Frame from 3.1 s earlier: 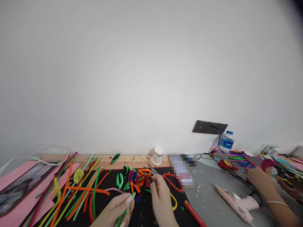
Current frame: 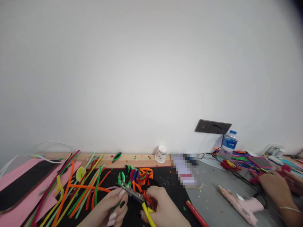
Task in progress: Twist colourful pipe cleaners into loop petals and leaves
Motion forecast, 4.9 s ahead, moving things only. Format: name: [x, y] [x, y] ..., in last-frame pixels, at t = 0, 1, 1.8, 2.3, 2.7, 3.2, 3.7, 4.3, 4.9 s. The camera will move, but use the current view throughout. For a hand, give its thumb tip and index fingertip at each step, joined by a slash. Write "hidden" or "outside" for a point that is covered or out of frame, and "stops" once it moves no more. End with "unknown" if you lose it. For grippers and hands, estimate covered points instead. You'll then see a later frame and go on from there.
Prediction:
two-tone green pipe cleaner leaf: [119, 201] [125, 185] [123, 190] [118, 200] [117, 203] [115, 209] [114, 218] [114, 218] [120, 198]
scissors with red and yellow handles: [143, 202] [140, 200] [140, 199] [141, 203] [141, 204] [140, 210] [137, 215] [134, 218] [145, 199]
left hand: [127, 188]/[124, 202] [121, 190]/[124, 186] [126, 187]/[127, 195] [126, 191]/[123, 201] [125, 192]/[124, 196] [120, 200]/[123, 200] [118, 217]/[118, 212] [117, 217]/[115, 218] [122, 192]/[124, 195]
right hand: [146, 216]/[153, 210] [142, 211]/[145, 211] [145, 211]/[149, 211] [146, 215]/[152, 213] [146, 218]/[152, 214] [146, 224]/[143, 211] outside/[143, 216] outside/[143, 220] [142, 215]/[144, 199]

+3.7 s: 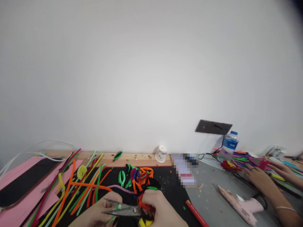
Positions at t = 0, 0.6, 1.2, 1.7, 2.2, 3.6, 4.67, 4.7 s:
two-tone green pipe cleaner leaf: [114, 215] [114, 215] [120, 196] [120, 191] [119, 191] [119, 196] [120, 198] [120, 198]
scissors with red and yellow handles: [137, 212] [134, 216] [145, 198] [145, 192] [144, 192] [140, 195] stops
left hand: [118, 214]/[118, 210] [117, 214]/[115, 215] [122, 191]/[124, 193] [127, 182]/[126, 185] [125, 179]/[125, 188] [126, 181]/[125, 189] [127, 182]/[126, 192] [127, 182]/[126, 192]
right hand: outside/[143, 214] outside/[143, 218] [142, 213]/[144, 197] [146, 204]/[148, 199] [144, 203]/[149, 200] [139, 206]/[145, 204] [144, 204]/[147, 205] [145, 204]/[147, 205]

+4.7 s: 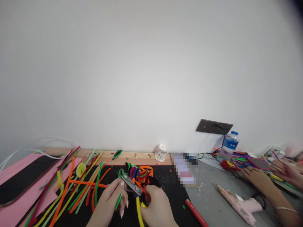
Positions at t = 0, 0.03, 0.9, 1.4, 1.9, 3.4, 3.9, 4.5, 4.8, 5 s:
two-tone green pipe cleaner leaf: [119, 197] [119, 197] [122, 194] [133, 197] [139, 196] [137, 197] [136, 194] stops
scissors with red and yellow handles: [140, 194] [140, 194] [160, 177] [163, 182] stops
left hand: [127, 181]/[126, 191] [127, 181]/[126, 191] [128, 182]/[129, 181] [133, 187]/[129, 189] [136, 192]/[134, 201] [138, 195]/[136, 206] [136, 192]/[135, 203] stops
right hand: [144, 203]/[147, 204] [145, 203]/[147, 204] [165, 184]/[163, 176] [151, 187]/[150, 190] [142, 190]/[149, 203] [140, 189]/[144, 196] [138, 190]/[141, 198] [138, 193]/[143, 197] [138, 190]/[142, 196] [138, 190]/[142, 194]

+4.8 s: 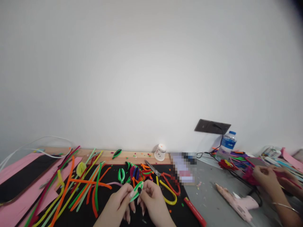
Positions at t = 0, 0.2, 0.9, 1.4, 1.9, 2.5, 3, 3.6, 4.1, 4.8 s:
two-tone green pipe cleaner leaf: [136, 191] [136, 191] [134, 198] [135, 199] [135, 200] [136, 196] [139, 202] [141, 193] [140, 193] [137, 194]
left hand: [136, 190]/[135, 200] [136, 190]/[135, 200] [135, 193]/[135, 199] [137, 193]/[136, 201] [135, 198]/[132, 207] [136, 195]/[136, 205] [142, 199]/[137, 213] [141, 195]/[137, 211] [140, 196]/[133, 215] [135, 198]/[126, 216]
right hand: [138, 188]/[142, 194] [139, 188]/[142, 192] [136, 192]/[140, 194] [138, 188]/[140, 192] [136, 190]/[139, 195] [137, 188]/[140, 193] [142, 188]/[149, 200] [142, 188]/[145, 202] [143, 189]/[147, 199] [145, 187]/[143, 195]

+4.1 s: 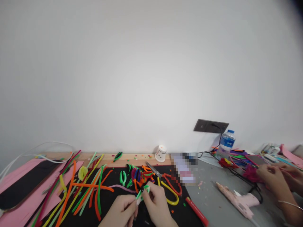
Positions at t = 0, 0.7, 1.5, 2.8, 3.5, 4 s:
left hand: [141, 197]/[135, 216] [137, 199]/[128, 218] [139, 193]/[136, 207] [142, 197]/[138, 214] [139, 194]/[136, 211] [139, 195]/[132, 215]

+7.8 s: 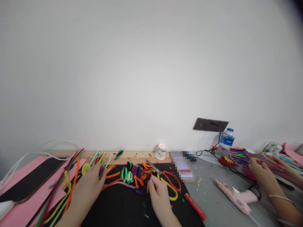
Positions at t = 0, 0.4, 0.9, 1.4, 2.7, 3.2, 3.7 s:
light green pipe cleaner: [108, 162] [102, 162] [100, 164] [113, 176] [133, 208] [133, 213] [135, 213]
dark green pipe cleaner: hidden hidden hidden hidden [131, 207] [127, 215] [127, 218]
orange pipe cleaner: [100, 176] [103, 173] hidden hidden [90, 181] stops
left hand: [104, 169]/[104, 169] [103, 167]/[103, 164] [99, 164]/[99, 165] [116, 171]/[113, 169] [142, 192]/[137, 191] [142, 193]/[137, 196] [144, 194]/[137, 197]
right hand: [150, 180]/[151, 192] [150, 180]/[151, 192] [149, 180]/[151, 193] [149, 180]/[151, 192] [139, 187]/[144, 189] [141, 190]/[141, 193] [141, 191]/[142, 192]

